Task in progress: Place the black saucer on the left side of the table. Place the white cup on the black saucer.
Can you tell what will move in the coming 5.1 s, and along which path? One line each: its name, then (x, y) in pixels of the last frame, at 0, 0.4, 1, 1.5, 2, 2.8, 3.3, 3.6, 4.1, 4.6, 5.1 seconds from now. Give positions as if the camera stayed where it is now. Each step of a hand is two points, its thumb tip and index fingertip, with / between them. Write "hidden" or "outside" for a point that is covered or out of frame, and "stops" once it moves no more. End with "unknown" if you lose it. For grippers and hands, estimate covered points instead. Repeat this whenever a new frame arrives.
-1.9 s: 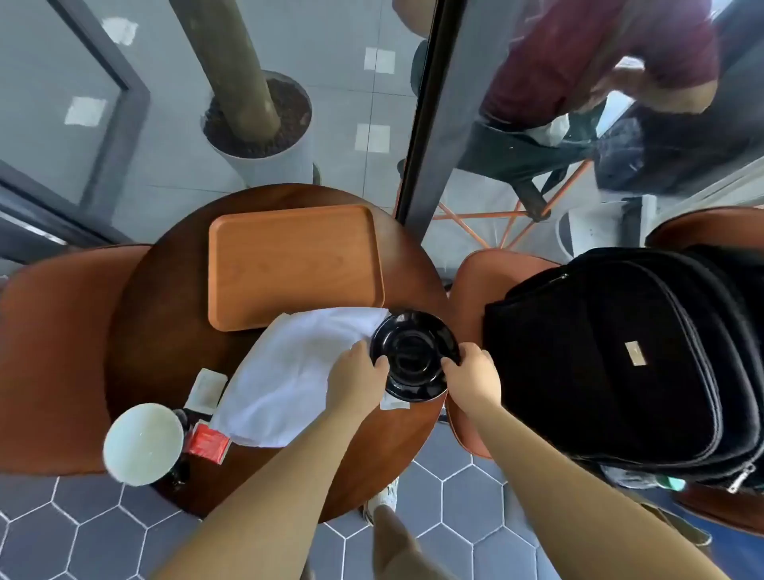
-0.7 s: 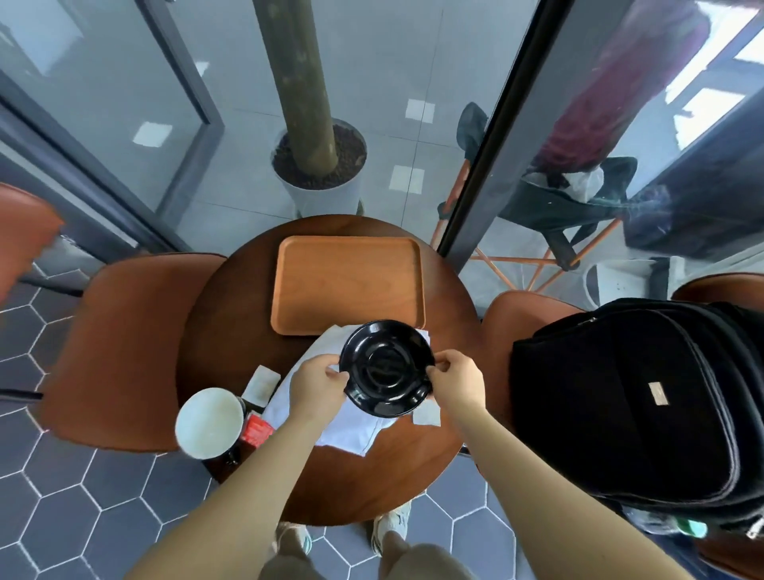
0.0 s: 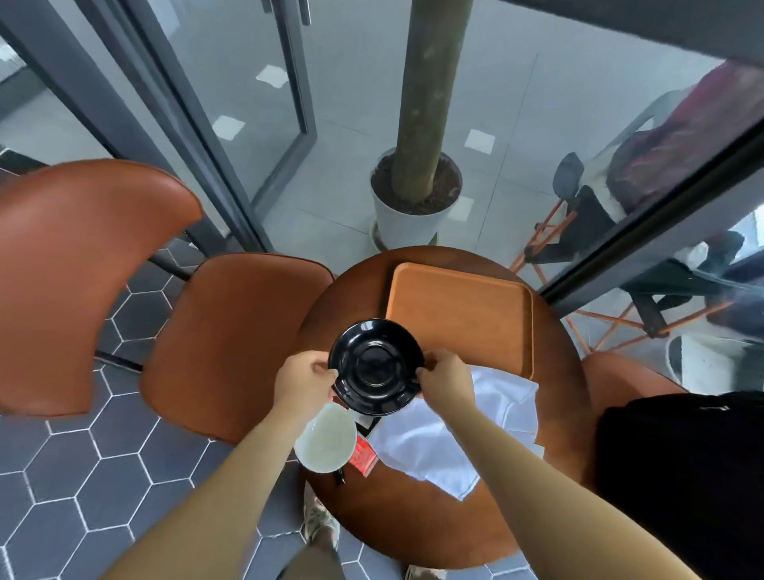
black saucer: (376, 366) (339, 353) (339, 351) (334, 346) (333, 342) (331, 334) stops
cup, white inside and black outside: (326, 439) (326, 439) (326, 439) (326, 439) (326, 439) (326, 439) (326, 439) (326, 439) (328, 439) (349, 389) (347, 344)
left hand: (328, 376)/(343, 369) (296, 361)/(306, 360) (301, 358)/(302, 351) (292, 386)/(292, 369) (312, 397)/(313, 374) (312, 397)/(312, 375) (312, 398)/(311, 375) (314, 398)/(311, 375) (312, 398)/(309, 376) (327, 403)/(313, 379) (326, 399)/(312, 375)
right hand: (427, 377)/(417, 373) (384, 356)/(376, 352) (380, 348)/(374, 340) (350, 366)/(353, 328) (326, 387)/(343, 319) (321, 374)/(343, 313) (326, 467)/(341, 456) (324, 485)/(347, 481) (346, 473)/(354, 484) (366, 423)/(366, 423) (359, 374)/(364, 389)

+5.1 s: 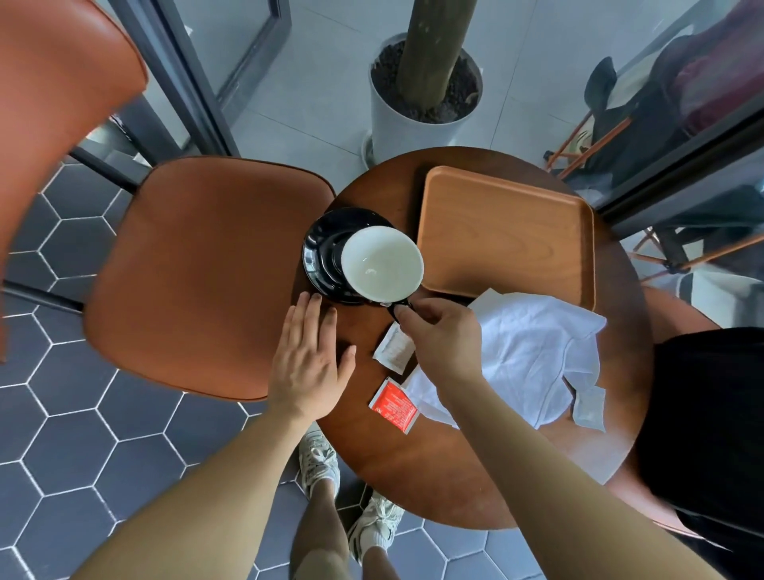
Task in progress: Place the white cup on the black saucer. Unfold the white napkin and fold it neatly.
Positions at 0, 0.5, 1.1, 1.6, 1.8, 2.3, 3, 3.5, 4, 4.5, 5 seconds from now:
cup, white inside and black outside: (382, 265) (362, 249) (356, 248) (356, 248) (356, 248) (356, 248) (358, 247) (356, 244) (356, 245) (357, 245) (368, 249)
left hand: (348, 340)/(325, 310) (345, 340)/(324, 311) (346, 340)/(325, 310) (344, 341)/(323, 310) (344, 340)/(321, 309) (345, 340)/(325, 312) (379, 289)/(362, 288) (355, 293)/(346, 284) (350, 295)/(337, 280) stops
right hand: (400, 306)/(406, 326) (377, 286)/(379, 296) (380, 299)/(386, 290) (448, 372)/(458, 328) stops

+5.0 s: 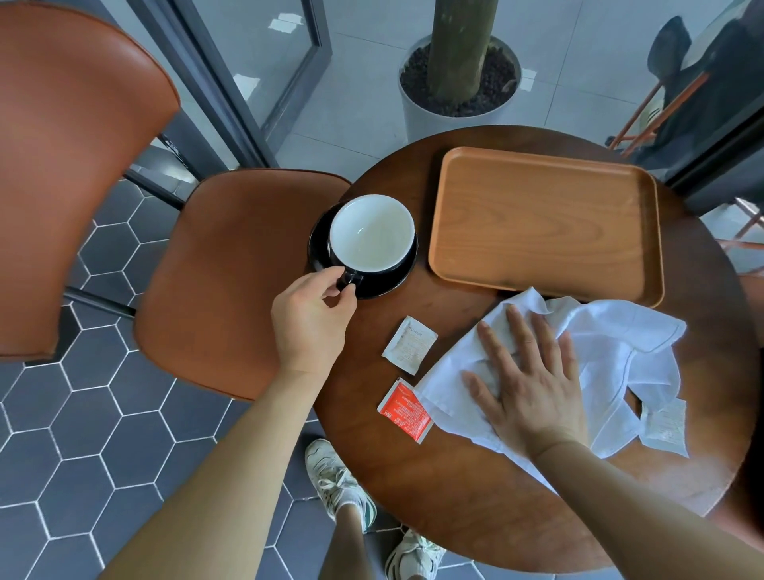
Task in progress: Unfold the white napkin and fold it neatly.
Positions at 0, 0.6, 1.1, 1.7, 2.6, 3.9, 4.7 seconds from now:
white cloth napkin: (561, 379) (561, 379) (561, 379) (561, 379) (561, 379) (598, 365) (559, 322)
left hand: (347, 284)/(340, 268) (342, 282)/(333, 267) (341, 283)/(331, 267) (343, 286)/(328, 268) (367, 357)/(360, 333) (471, 306)/(496, 307) (463, 218)/(434, 191)
right hand: (472, 372)/(486, 324) (472, 370)/(489, 324) (473, 371)/(487, 323) (472, 371)/(487, 323) (470, 371)/(486, 322) (753, 301)/(757, 270) (685, 214)/(696, 207)

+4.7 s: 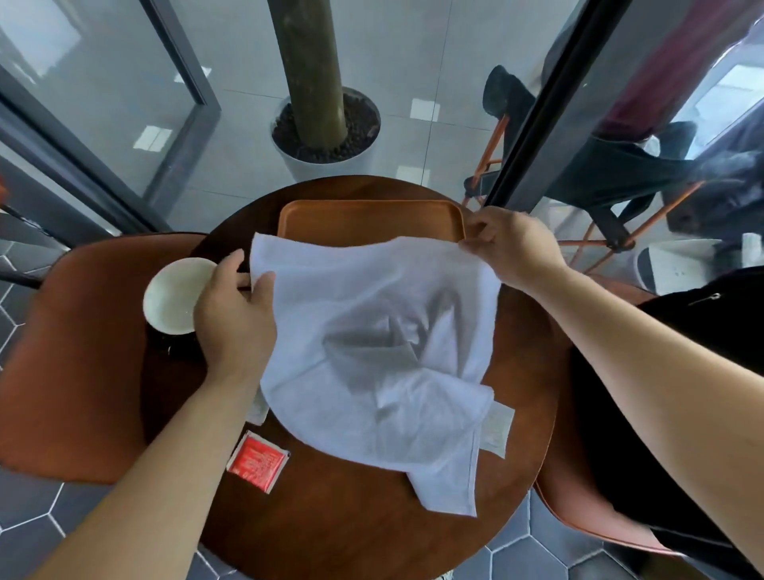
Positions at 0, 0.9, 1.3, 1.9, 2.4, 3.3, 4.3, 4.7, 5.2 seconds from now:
white cloth napkin: (382, 349) (384, 359) (368, 366) (365, 374) (371, 403) (371, 413) (396, 401) (397, 408) (397, 418)
left hand: (266, 274)/(242, 253) (331, 439)/(308, 420) (269, 464)/(252, 453) (279, 484)/(286, 493) (221, 523)/(229, 525) (181, 521)/(162, 524) (229, 535)/(217, 522) (216, 549)/(220, 541) (201, 563)/(208, 543)
right hand: (462, 242)/(473, 234) (473, 397)/(469, 391) (458, 514)/(448, 506) (470, 485)/(468, 481) (560, 521)/(558, 509) (470, 519)/(456, 495) (543, 533)/(555, 490) (575, 535)/(572, 532) (559, 549)/(557, 538)

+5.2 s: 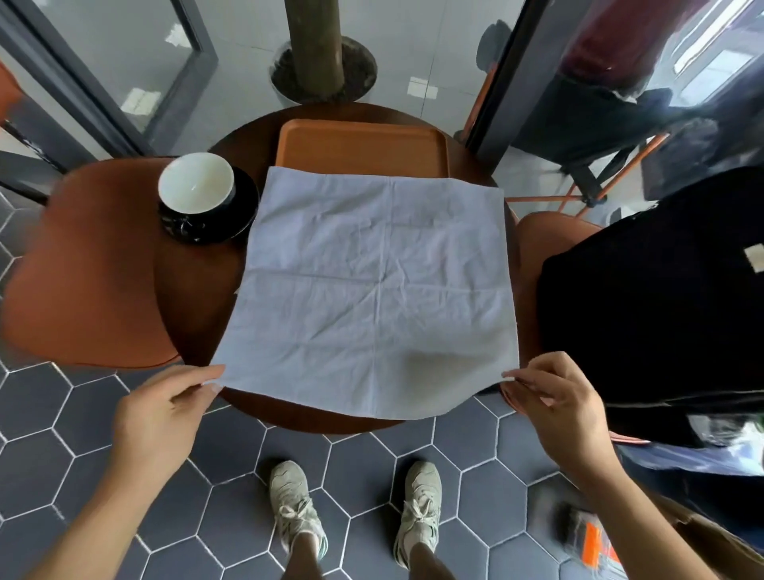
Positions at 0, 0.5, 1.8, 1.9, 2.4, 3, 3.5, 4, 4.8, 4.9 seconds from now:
left hand: (213, 390)/(219, 368) (215, 381)/(228, 364) (228, 236)/(230, 232) (234, 233)/(236, 229) (246, 236)/(239, 226) (324, 329)/(294, 290) (314, 323)/(279, 287) (237, 335)/(226, 334) (219, 332)/(216, 328) (221, 324)/(217, 317)
right hand: (506, 385)/(505, 377) (540, 363)/(537, 352) (530, 232)/(528, 229) (529, 222)/(525, 221) (501, 220)/(502, 221) (370, 326)/(373, 283) (398, 321)/(409, 278) (400, 319)/(409, 277) (389, 306)/(399, 267) (361, 315)/(367, 270)

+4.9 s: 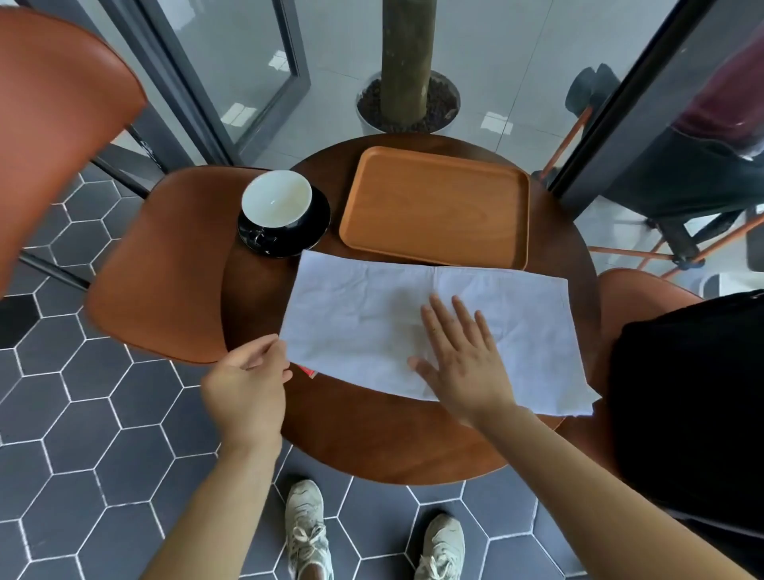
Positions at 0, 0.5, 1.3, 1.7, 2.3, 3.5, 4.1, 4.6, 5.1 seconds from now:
white cloth napkin: (430, 332) (440, 331) (468, 325) (491, 325) (502, 336) (447, 345) (450, 343) (437, 357) (430, 349)
left hand: (275, 342)/(273, 334) (355, 328)/(359, 319) (489, 353)/(497, 343) (556, 371)/(571, 363) (592, 389)/(606, 387) (438, 370)/(408, 321) (392, 392)/(394, 402) (375, 386)/(382, 376) (362, 345)/(354, 317)
right hand: (414, 356)/(427, 307) (354, 229)/(359, 267) (463, 251)/(488, 259) (535, 259)/(551, 278) (570, 279)/(569, 294) (480, 362)/(492, 321) (496, 423)/(498, 392) (517, 388)/(515, 381) (485, 317)/(487, 313)

